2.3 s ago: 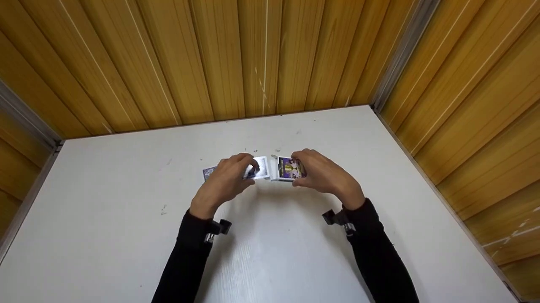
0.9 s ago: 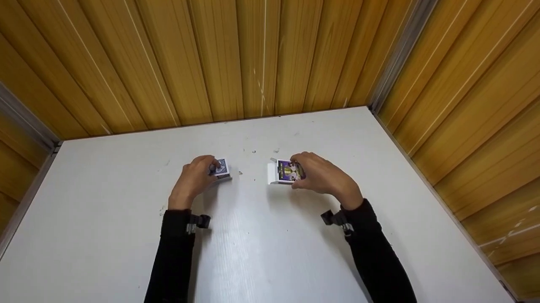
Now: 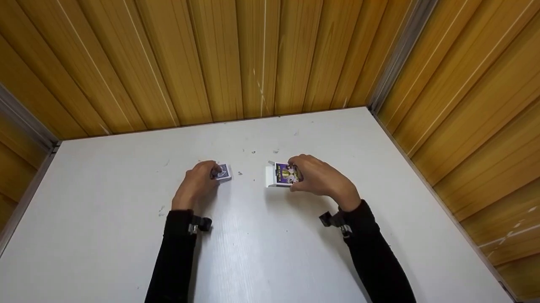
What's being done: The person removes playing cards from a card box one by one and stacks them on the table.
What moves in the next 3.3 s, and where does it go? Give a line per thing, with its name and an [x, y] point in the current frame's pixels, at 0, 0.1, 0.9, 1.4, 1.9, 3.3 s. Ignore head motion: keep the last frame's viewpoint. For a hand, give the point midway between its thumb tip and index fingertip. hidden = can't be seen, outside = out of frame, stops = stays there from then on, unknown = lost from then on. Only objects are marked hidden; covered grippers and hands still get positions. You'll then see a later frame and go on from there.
left hand: [223, 179] [222, 179] [222, 180] [222, 180] [223, 181] [266, 176]

